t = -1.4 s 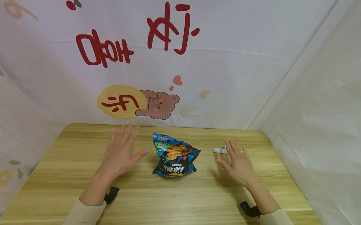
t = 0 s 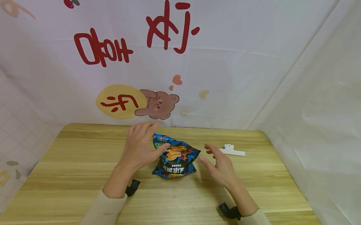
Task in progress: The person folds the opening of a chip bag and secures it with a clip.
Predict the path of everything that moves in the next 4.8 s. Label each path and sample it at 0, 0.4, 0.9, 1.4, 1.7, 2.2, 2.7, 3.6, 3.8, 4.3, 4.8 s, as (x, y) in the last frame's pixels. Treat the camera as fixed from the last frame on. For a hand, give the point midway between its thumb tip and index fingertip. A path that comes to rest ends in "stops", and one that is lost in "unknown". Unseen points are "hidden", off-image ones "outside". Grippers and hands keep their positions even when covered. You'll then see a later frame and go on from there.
left hand: (165, 135) (174, 137) (182, 142) (184, 144) (185, 144) (184, 144) (180, 144) (182, 147) (183, 148) (184, 145) (182, 145)
right hand: (203, 152) (199, 151) (197, 151) (196, 152) (196, 152) (197, 152) (199, 153) (197, 153) (196, 154) stops

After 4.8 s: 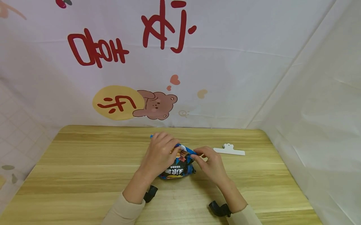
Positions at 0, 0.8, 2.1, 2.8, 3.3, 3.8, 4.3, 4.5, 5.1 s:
right hand: (193, 156) (193, 156) (194, 155) (195, 154) (195, 155) (197, 154) (211, 147) (215, 147) (227, 148)

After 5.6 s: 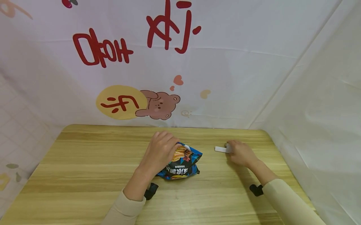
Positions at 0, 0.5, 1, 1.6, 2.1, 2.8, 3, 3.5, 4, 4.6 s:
white bag clip: (229, 149) (229, 151) (230, 150) (223, 147) (214, 146) (205, 149) (203, 149) (197, 149) (193, 149) (191, 147)
right hand: (230, 150) (232, 150) (233, 152) (228, 149) (219, 148) (211, 151) (208, 152) (203, 152) (200, 150) (197, 150)

